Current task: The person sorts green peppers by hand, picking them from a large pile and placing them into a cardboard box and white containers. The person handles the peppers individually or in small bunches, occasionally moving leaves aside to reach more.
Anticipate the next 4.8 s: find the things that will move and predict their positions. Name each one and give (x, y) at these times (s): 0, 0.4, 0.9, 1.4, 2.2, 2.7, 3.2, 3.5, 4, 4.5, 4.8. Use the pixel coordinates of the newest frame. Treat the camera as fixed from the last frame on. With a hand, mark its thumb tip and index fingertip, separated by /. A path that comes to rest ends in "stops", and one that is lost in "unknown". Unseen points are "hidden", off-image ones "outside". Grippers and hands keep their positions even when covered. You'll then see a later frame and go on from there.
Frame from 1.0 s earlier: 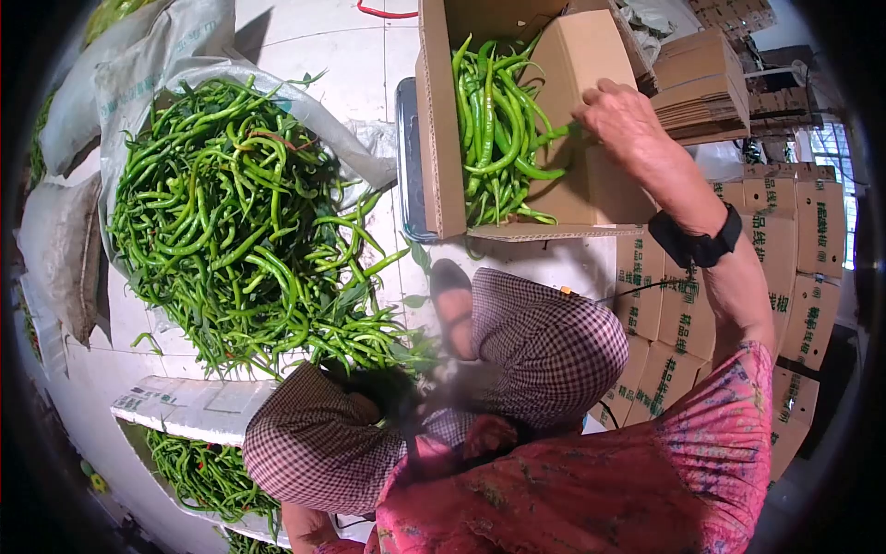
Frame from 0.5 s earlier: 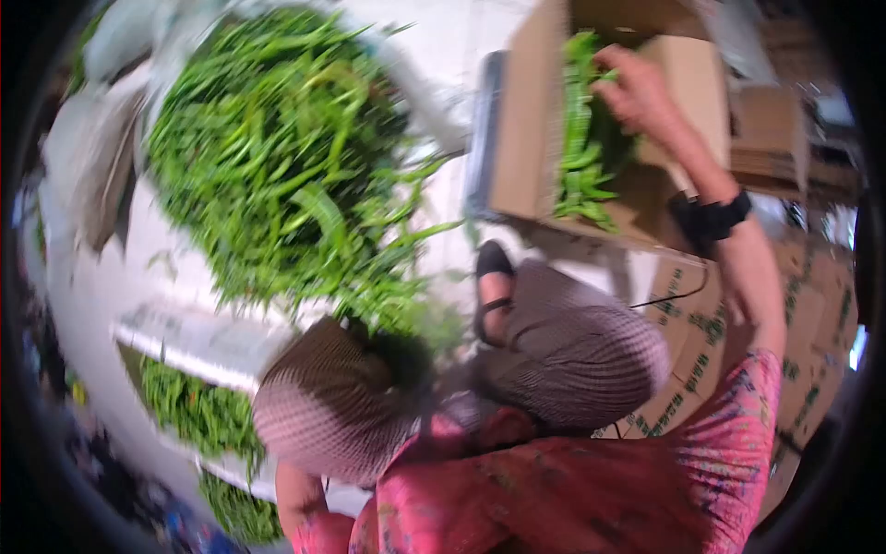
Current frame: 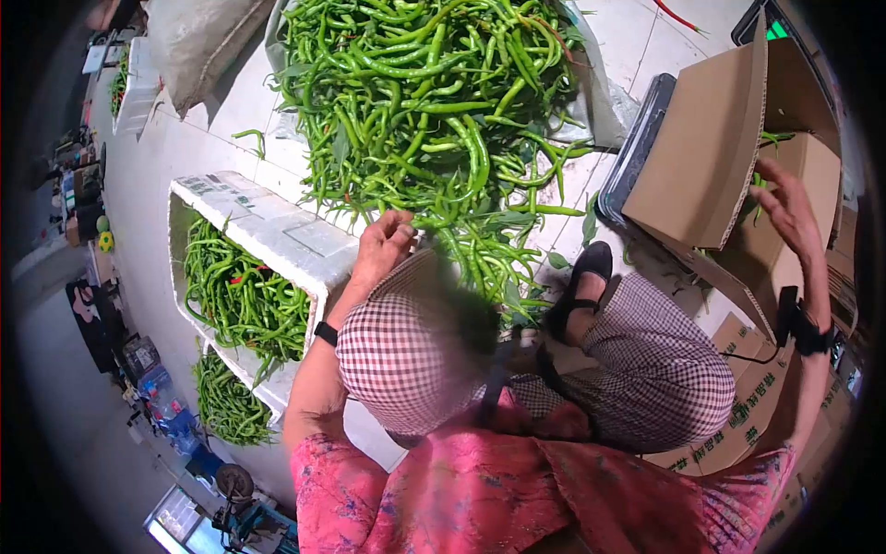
bunch of green peppers: hidden hidden hidden hidden (413, 243) (456, 252) (455, 247) (407, 214) (286, 299) (234, 319) (215, 361)
bunch of long green peppers: hidden hidden (474, 259) (474, 259) (503, 264) (489, 268) (516, 265) (526, 250) (444, 354) (368, 351) (386, 316)
left hand: (407, 227)/(410, 220) (405, 243)/(400, 214) (416, 217)/(417, 205) (425, 241)/(429, 216) (425, 254)/(431, 245) (467, 261)/(469, 261) (478, 245)/(485, 233) (438, 255)/(451, 201) (319, 332)/(317, 279) (266, 345)/(254, 298) (237, 375)/(226, 352)
right hand: (757, 191)/(754, 158) (646, 323)/(638, 297) (506, 266)/(508, 250) (493, 266)/(500, 251) (509, 266)/(511, 258) (485, 278)/(481, 267) (504, 264)/(496, 233) (507, 255)/(513, 210) (435, 349)/(431, 298) (389, 347)/(386, 304) (405, 299)/(404, 263)

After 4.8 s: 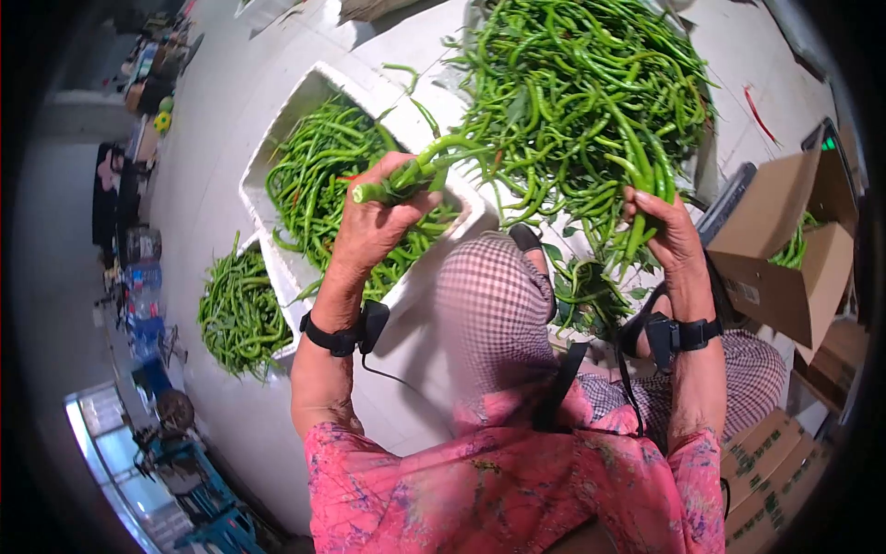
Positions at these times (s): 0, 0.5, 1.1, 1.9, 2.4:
bunch of green peppers: (408, 177) (337, 241) (332, 244) (326, 261) (333, 265)
bunch of long green peppers: (647, 190) (621, 208) (616, 221) (614, 221) (605, 233)
left hand: (436, 201)/(427, 176) (349, 226)/(350, 203) (321, 232)/(325, 219) (320, 244)/(321, 219) (320, 244)/(330, 228)
right hand: (640, 197)/(635, 177) (623, 208)/(618, 193) (625, 219)/(620, 211) (624, 224)/(619, 220) (614, 231)/(610, 230)

